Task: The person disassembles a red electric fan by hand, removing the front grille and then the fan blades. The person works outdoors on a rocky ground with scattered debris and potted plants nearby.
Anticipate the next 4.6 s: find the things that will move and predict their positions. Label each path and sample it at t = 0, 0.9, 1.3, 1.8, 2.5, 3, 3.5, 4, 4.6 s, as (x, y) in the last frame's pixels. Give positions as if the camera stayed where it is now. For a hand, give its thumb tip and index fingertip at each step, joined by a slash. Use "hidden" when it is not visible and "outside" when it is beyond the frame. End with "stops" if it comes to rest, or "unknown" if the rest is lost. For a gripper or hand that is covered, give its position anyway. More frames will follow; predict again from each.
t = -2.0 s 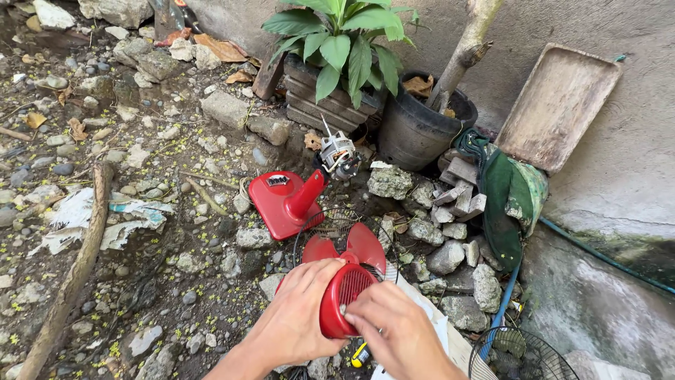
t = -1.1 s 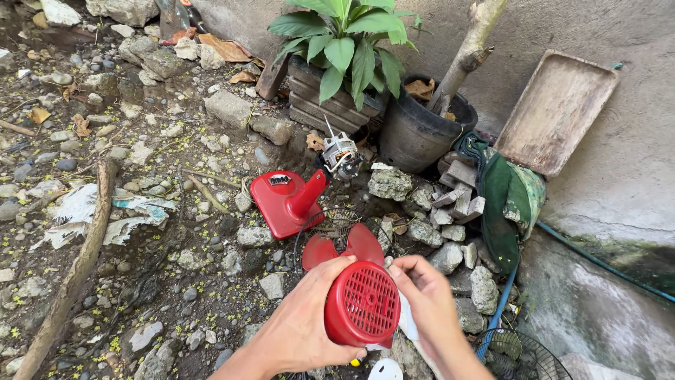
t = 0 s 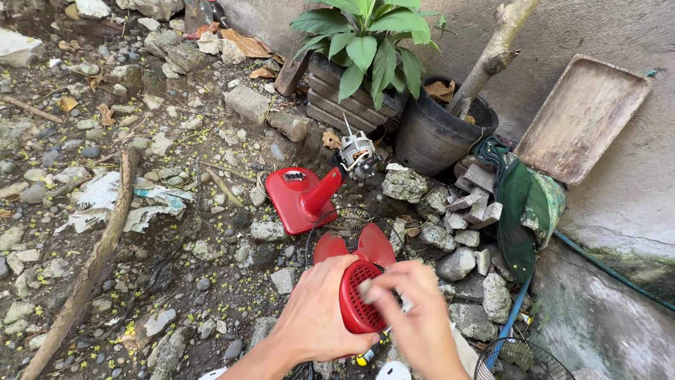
red plastic fan motor cover: (354, 296) (352, 301) (354, 300) (364, 311) (361, 300) (352, 302) (357, 301) (354, 307) (354, 299)
small grey wad of wipe: (365, 287) (352, 305) (361, 304) (378, 289) (392, 268) (368, 276) (400, 266) (375, 294) (379, 278)
left hand: (370, 339)/(358, 258) (366, 340)/(358, 264) (369, 346)/(362, 260) (377, 360)/(370, 266) (371, 350)/(361, 255) (367, 347)/(358, 263) (367, 348)/(357, 258) (364, 354)/(359, 266) (365, 346)/(357, 258)
right hand: (373, 295)/(373, 292) (365, 313)/(365, 304) (376, 315)/(371, 310) (390, 292)/(391, 281) (397, 280)/(397, 272) (369, 290)/(371, 284) (404, 278)/(406, 270) (383, 304)/(381, 295) (384, 291)/(386, 282)

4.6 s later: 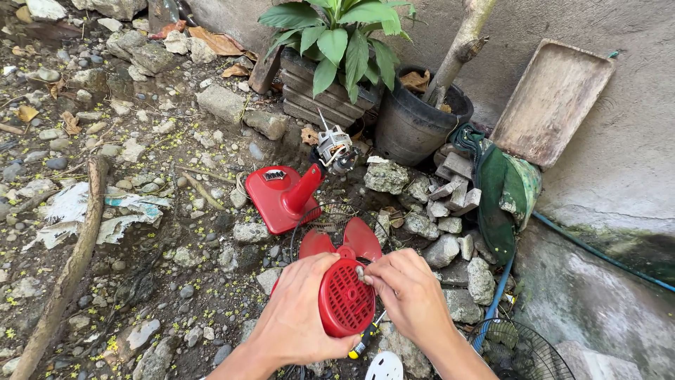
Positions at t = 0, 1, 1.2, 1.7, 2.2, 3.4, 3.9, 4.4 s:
red plastic fan motor cover: (337, 297) (320, 266) (322, 265) (321, 264) (313, 231) stops
small grey wad of wipe: (362, 273) (349, 265) (353, 269) (353, 269) (338, 247) (343, 236) (328, 257) (349, 240)
left hand: (352, 343)/(339, 256) (339, 300)/(311, 225) (339, 304)/(312, 226) (341, 303)/(314, 225) (334, 267)/(303, 190) (329, 276)/(306, 198) stops
right hand: (368, 287)/(369, 277) (355, 270)/(357, 263) (364, 280)/(358, 268) (354, 272)/(357, 264) (346, 252)/(346, 243) (347, 242)/(363, 230) (335, 264)/(344, 253) (356, 241)/(373, 229)

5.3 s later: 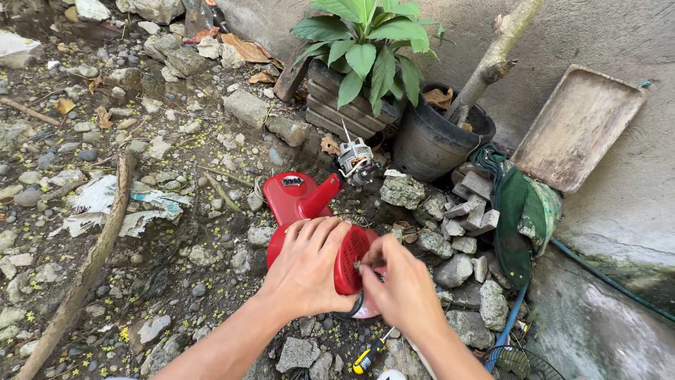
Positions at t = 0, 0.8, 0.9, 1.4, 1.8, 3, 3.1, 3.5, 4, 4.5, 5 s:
red plastic fan motor cover: (343, 258) (346, 262) (346, 261) (346, 267) (361, 270) (356, 265) (360, 275) (364, 280) (367, 272) stops
small grey wad of wipe: (359, 265) (369, 262) (359, 274) (392, 251) (417, 233) (387, 250) (384, 247) (390, 249) (425, 255) (404, 261) (389, 264)
left hand: (360, 294)/(345, 224) (360, 306)/(350, 225) (362, 303)/(348, 222) (364, 312)/(351, 230) (374, 316)/(349, 227) (371, 309)/(353, 225) (374, 319)/(359, 234) (374, 328)/(362, 239) (378, 319)/(360, 227) stops
right hand: (364, 267)/(372, 257) (375, 270)/(381, 259) (365, 283)/(374, 271) (361, 255)/(371, 246) (431, 238)/(456, 225) (396, 256)/(406, 250) (390, 252)/(398, 246) (398, 253)/(405, 245) (432, 261)/(440, 247) (415, 269)/(413, 258) (399, 278)/(395, 266)

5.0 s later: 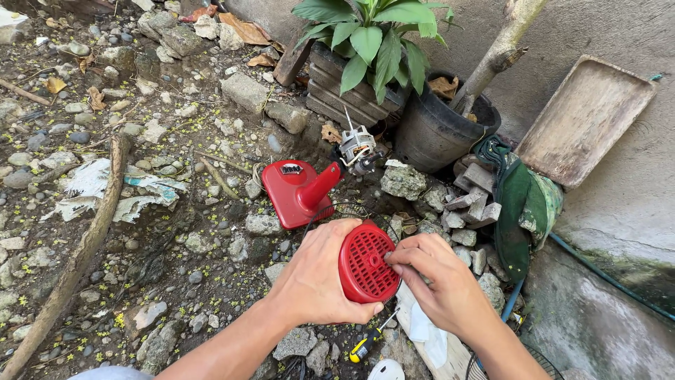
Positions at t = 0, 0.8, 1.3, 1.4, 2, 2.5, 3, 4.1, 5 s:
red plastic fan motor cover: (364, 263) (359, 268) (345, 279) (344, 282) (345, 289) (348, 285) (347, 285) (318, 223) (343, 233)
small grey wad of wipe: (389, 256) (383, 269) (375, 254) (375, 261) (365, 260) (400, 228) (393, 245) (370, 270) (391, 264)
left hand: (375, 310)/(360, 221) (373, 300)/(351, 221) (358, 252)/(335, 219) (360, 252)/(336, 223) (361, 246)/(338, 230) (353, 238)/(340, 234) (343, 231)/(342, 230) (255, 185)/(307, 187) (292, 207)/(333, 211)
right hand: (400, 271)/(395, 259) (391, 277)/(399, 265) (390, 271)/(386, 259) (385, 271)/(381, 259) (377, 262)/(377, 249) (403, 236)/(411, 224) (402, 253)/(406, 240) (382, 283)/(375, 274) (405, 269)/(389, 254)

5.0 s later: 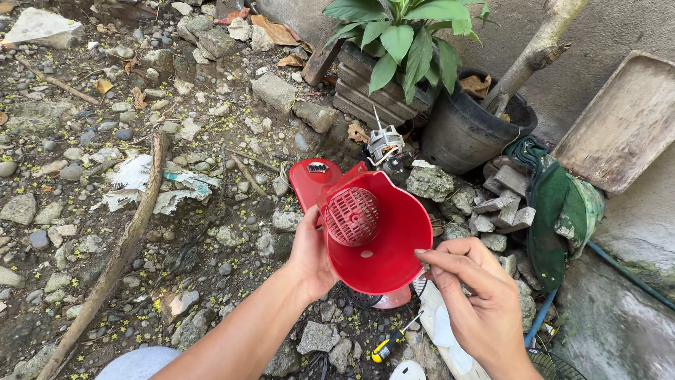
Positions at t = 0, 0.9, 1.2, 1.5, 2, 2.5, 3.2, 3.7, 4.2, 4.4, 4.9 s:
red plastic fan motor cover: (373, 231) (392, 226) (398, 227) (397, 222) (399, 222) (395, 220) (387, 236) (399, 248) (387, 249) (383, 248) (379, 245)
small grey wad of wipe: (424, 264) (457, 247) (470, 246) (473, 247) (476, 252) (460, 244) (452, 246) (465, 240) (429, 245) stops
left hand: (324, 203)/(364, 209) (348, 224)/(393, 248) (333, 224)/(362, 229) (325, 222)/(347, 223) (326, 222)/(346, 218) (331, 206)/(362, 220) (397, 291)/(360, 188) (411, 305)/(382, 203) (404, 298)/(384, 208) (404, 296)/(387, 212) (397, 299)/(396, 220)
right hand: (438, 270)/(422, 254) (466, 255)/(452, 240) (483, 256)/(471, 240) (485, 256)/(475, 243) (486, 260)/(480, 245) (468, 255)/(460, 243) (465, 253)/(456, 243) (470, 253)/(483, 224) (439, 256)/(440, 242) (436, 249)/(440, 237) (431, 251)/(435, 239)

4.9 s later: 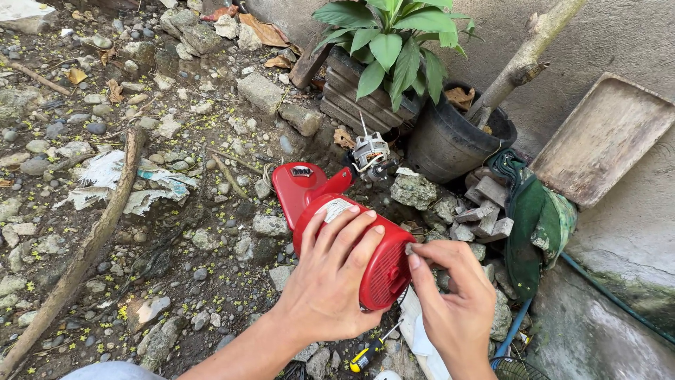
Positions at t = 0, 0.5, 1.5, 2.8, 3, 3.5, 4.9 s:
red plastic fan motor cover: (361, 251) (355, 256) (344, 257) (361, 260) (353, 259) (350, 262) (347, 266)
small grey wad of wipe: (409, 249) (393, 251) hidden (411, 236) (381, 245) (378, 248) hidden
right hand: (412, 258)/(416, 246) (397, 265)/(398, 253) (387, 253)/(390, 247) (412, 240)/(415, 239) (384, 257)/(388, 251) stops

